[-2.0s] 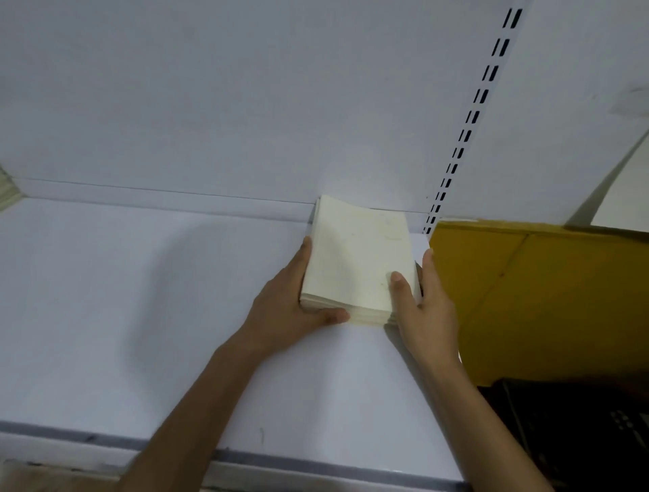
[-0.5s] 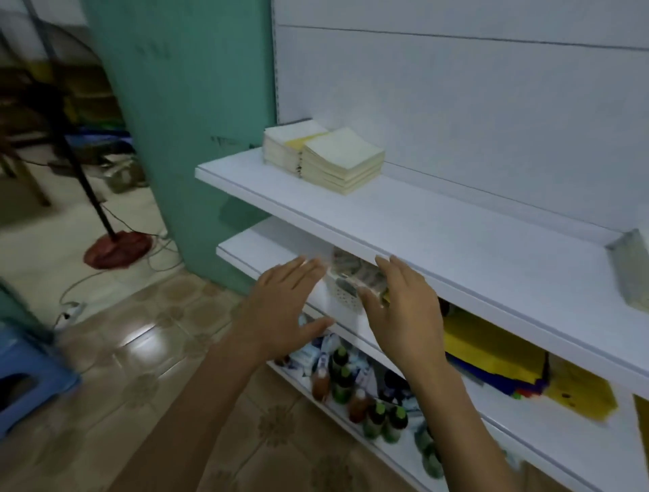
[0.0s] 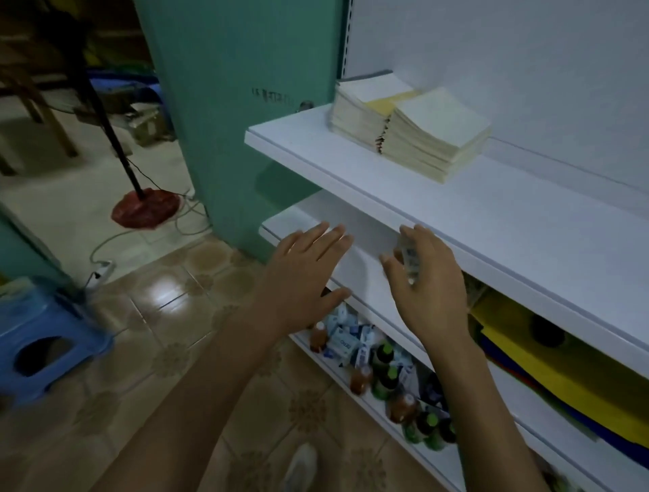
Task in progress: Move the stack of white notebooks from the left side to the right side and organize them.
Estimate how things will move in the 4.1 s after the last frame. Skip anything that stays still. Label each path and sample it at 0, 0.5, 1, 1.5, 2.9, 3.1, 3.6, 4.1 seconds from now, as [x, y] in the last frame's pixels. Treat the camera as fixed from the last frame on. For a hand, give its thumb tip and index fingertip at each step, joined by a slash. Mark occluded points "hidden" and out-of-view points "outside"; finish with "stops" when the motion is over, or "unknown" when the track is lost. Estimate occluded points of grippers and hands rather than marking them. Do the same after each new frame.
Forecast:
white speckled notebook: [444, 116] [444, 116] [443, 110] [396, 113] [347, 81] [355, 84] [341, 76] [362, 133]
white speckled notebook: hidden hidden hidden hidden [351, 81] [356, 84] [347, 82] [360, 174]
left hand: [352, 288]/[345, 239] [330, 181]/[335, 148] [362, 146]/[375, 121] [359, 124]/[370, 133] [335, 101]/[342, 107] [338, 110]/[346, 114] [326, 105]/[334, 106] [308, 191]/[330, 195]
right hand: [384, 255]/[403, 230] [372, 137]/[387, 125] [411, 133]/[433, 121] [339, 142]/[367, 136] [329, 121]/[343, 112] [334, 118]/[345, 115] [365, 117]/[386, 113] [360, 217]/[379, 221]

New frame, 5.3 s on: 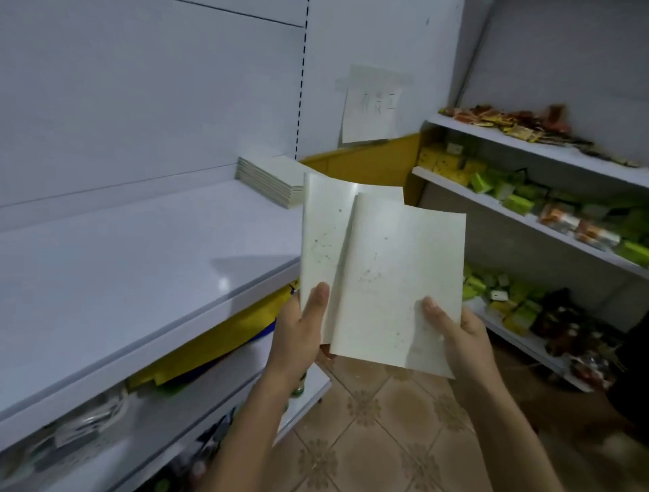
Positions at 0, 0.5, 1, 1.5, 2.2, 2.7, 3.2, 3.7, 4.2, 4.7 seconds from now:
white speckled notebook: [327, 243] [299, 185] [282, 139] [271, 164] hidden hidden hidden hidden hidden hidden
white speckled notebook: [400, 284] [350, 211] [320, 153] [303, 159] [287, 175] [282, 164] stops
left hand: [327, 284]/[340, 280] [305, 210]/[305, 213] [292, 153]/[280, 159] [278, 173]/[256, 160] [279, 182]/[273, 165] [276, 183]/[255, 180] [262, 269]/[234, 247] outside outside outside
right hand: [427, 298]/[421, 290] [365, 220]/[360, 220] [333, 152]/[331, 149] [317, 153]/[315, 155] [302, 171]/[296, 161] [313, 170]/[310, 161] [300, 251]/[294, 225] [164, 432]/[134, 379] outside outside

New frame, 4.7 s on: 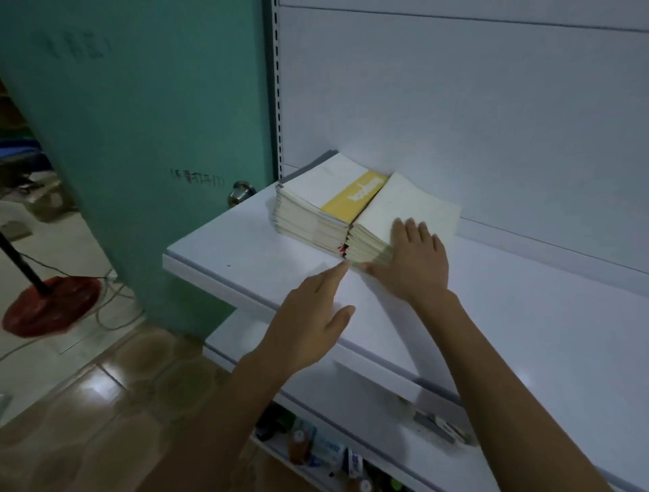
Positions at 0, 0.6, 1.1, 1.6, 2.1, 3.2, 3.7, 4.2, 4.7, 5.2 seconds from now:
white speckled notebook: [408, 213] [394, 222] [393, 248] [337, 214] [313, 205] [284, 191] [293, 199] [312, 223] outside outside
cream notebook: hidden hidden [363, 197] [363, 197] [381, 213] [306, 201] [301, 203] [360, 257] hidden hidden
left hand: [354, 302]/[348, 257] [327, 236]/[352, 254] [348, 267]/[359, 272] [289, 238]/[298, 239] [283, 230]/[293, 229] [268, 214]/[297, 228] [285, 232]/[294, 231] [307, 295]/[314, 295] outside unknown
right hand: [358, 263]/[402, 220] [362, 247]/[393, 231] [331, 293]/[377, 269] [324, 289]/[389, 260] [366, 252]/[395, 233] [282, 245]/[307, 228] [289, 248]/[303, 228] [395, 331]/[408, 322] unknown

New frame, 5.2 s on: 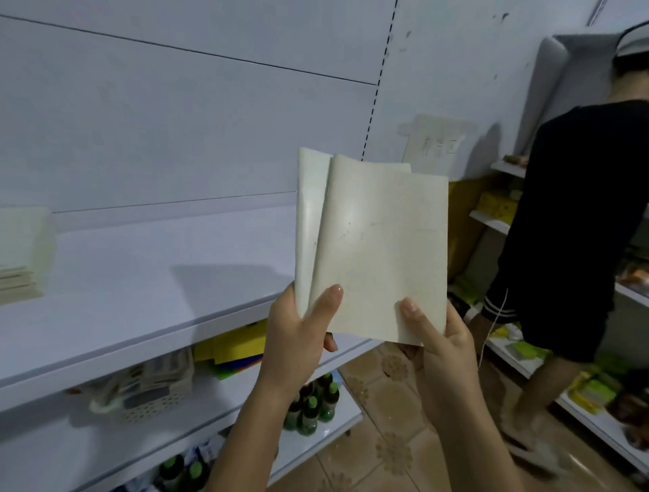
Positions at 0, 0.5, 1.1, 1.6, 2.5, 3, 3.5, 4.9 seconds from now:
white speckled notebook: [311, 228] [371, 188] [340, 175] [341, 189] hidden hidden hidden hidden
cream notebook: [383, 251] [414, 204] [369, 184] [361, 194] [346, 197] [343, 191] stops
white speckled notebook: [20, 235] [20, 235] [20, 235] [20, 235] [20, 235] [20, 235] [20, 235] outside
left hand: [341, 283]/[337, 288] [386, 209]/[379, 214] [352, 191]/[348, 184] [366, 195]/[331, 187] [373, 194]/[331, 188] [363, 199]/[328, 186] [305, 317]/[257, 292] outside
right hand: [408, 301]/[411, 282] [429, 221]/[436, 219] [384, 193]/[388, 188] [377, 198]/[377, 194] [376, 192]/[367, 199] [379, 195]/[377, 189] [293, 279]/[277, 268] outside

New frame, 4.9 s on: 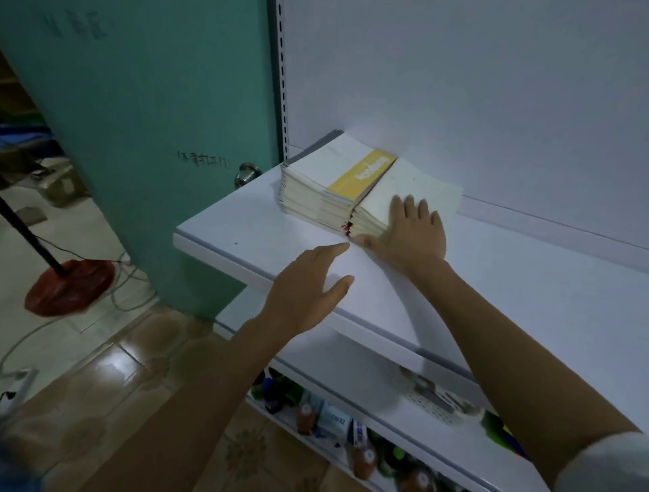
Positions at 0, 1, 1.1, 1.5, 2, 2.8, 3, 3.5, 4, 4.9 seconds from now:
white speckled notebook: [411, 201] [445, 265] [444, 249] [380, 207] [381, 206] [368, 191] [373, 182] [575, 291] outside outside
white speckled notebook: hidden [313, 171] [313, 171] [313, 171] [312, 153] [279, 185] [269, 191] hidden hidden hidden
left hand: [353, 274]/[347, 242] [346, 255]/[355, 260] [335, 238]/[347, 242] [278, 198]/[285, 197] [277, 198]/[286, 200] [284, 207]/[287, 200] [275, 210]/[283, 199] outside/[446, 431] unknown
right hand: [356, 235]/[399, 197] [314, 279]/[359, 257] [307, 268]/[349, 243] [358, 229]/[396, 197] [358, 179]/[375, 166] [275, 225]/[294, 222] [304, 253]/[330, 241] outside unknown

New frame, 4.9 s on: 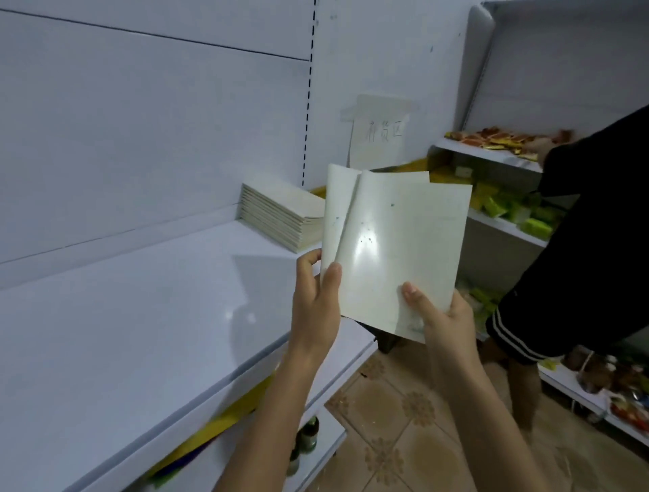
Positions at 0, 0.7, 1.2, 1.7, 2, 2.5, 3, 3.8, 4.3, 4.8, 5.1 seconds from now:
white speckled notebook: [339, 213] [305, 157] [281, 192] [286, 196] [285, 197] hidden hidden hidden hidden hidden hidden
white speckled notebook: [403, 254] [345, 180] [308, 201] [304, 201] [299, 201] stops
left hand: [341, 264]/[336, 253] [306, 191]/[307, 182] [289, 200]/[269, 199] [327, 201]/[277, 191] [332, 202]/[276, 192] [322, 208]/[290, 202] [253, 322]/[182, 307] unknown
right hand: [408, 280]/[420, 272] [354, 196]/[357, 189] [326, 203]/[323, 195] [320, 204]/[311, 191] [316, 202]/[309, 193] [316, 198]/[320, 171] [234, 295]/[216, 262] outside outside unknown

